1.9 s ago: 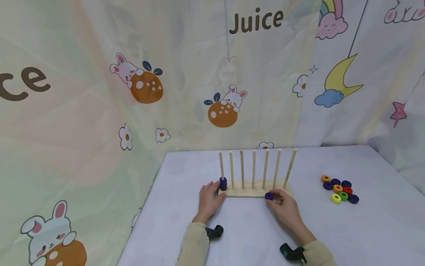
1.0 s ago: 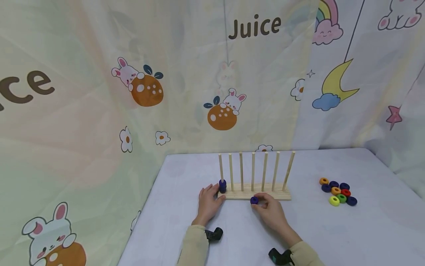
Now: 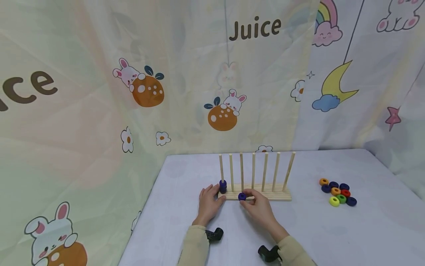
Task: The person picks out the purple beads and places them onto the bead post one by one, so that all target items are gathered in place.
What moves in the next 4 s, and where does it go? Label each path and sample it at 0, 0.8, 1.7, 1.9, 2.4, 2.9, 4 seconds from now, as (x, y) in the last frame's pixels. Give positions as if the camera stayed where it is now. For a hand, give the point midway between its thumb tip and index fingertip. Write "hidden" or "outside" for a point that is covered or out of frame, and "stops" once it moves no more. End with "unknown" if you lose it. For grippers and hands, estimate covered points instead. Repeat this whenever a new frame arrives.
purple bead: (242, 197) (237, 184) (233, 170) (231, 166) (226, 158) (223, 154) (221, 156)
right hand: (243, 198) (238, 187) (233, 172) (231, 168) (226, 160) (223, 155) (221, 156)

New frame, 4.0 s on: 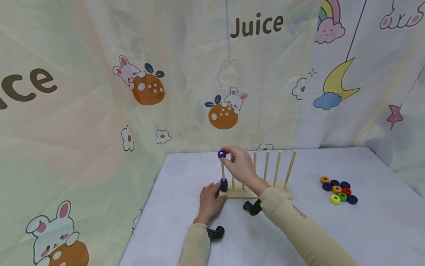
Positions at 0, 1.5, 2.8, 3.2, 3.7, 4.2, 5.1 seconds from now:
purple bead: (222, 154) (223, 178) stops
right hand: (222, 155) (239, 154) (268, 178) (278, 183) (291, 187) (301, 189) (330, 190)

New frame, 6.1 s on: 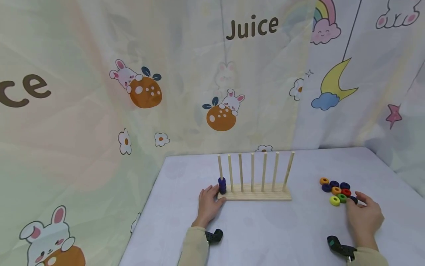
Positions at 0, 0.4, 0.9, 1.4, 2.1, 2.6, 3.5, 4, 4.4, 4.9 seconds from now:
purple bead: (353, 200) (353, 201) (354, 202) (353, 199) (324, 192) (301, 195) (286, 199) (281, 201) (275, 203) (269, 205)
right hand: (360, 197) (361, 199) (361, 203) (360, 201) (328, 193) (304, 197) (288, 201) (283, 203) (276, 204) (270, 206)

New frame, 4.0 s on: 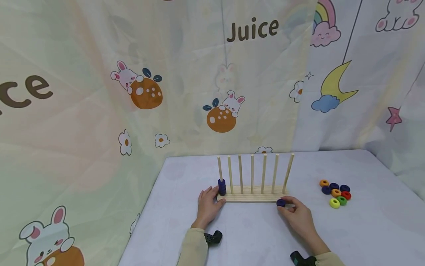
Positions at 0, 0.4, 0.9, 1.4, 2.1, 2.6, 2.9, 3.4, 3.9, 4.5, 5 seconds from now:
purple bead: (281, 202) (275, 205) (269, 206) (263, 206) (251, 204) (248, 198) (246, 193) (242, 184) (239, 179) (236, 169) (232, 163)
right hand: (283, 204) (276, 206) (269, 208) (264, 207) (252, 206) (248, 200) (247, 195) (242, 186) (240, 181) (236, 171) (232, 164)

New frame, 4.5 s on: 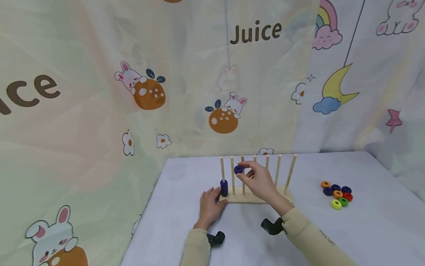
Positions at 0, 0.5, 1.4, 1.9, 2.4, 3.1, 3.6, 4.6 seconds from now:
purple bead: (238, 169) (235, 164) (225, 155) (222, 155) (222, 160) (223, 179) stops
right hand: (239, 171) (236, 165) (225, 156) (222, 156) (222, 161) (224, 159) (235, 160) (251, 177)

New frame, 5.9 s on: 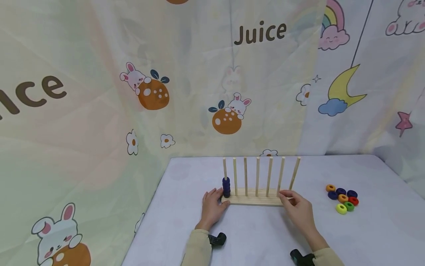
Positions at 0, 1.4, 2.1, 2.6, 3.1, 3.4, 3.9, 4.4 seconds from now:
purple bead: (333, 195) hidden (333, 195) (331, 195) (326, 196) (325, 196) (323, 195) (321, 196)
right hand: (283, 195) (320, 194) (334, 194) (336, 195) (332, 196) (331, 198) (328, 196) (326, 196)

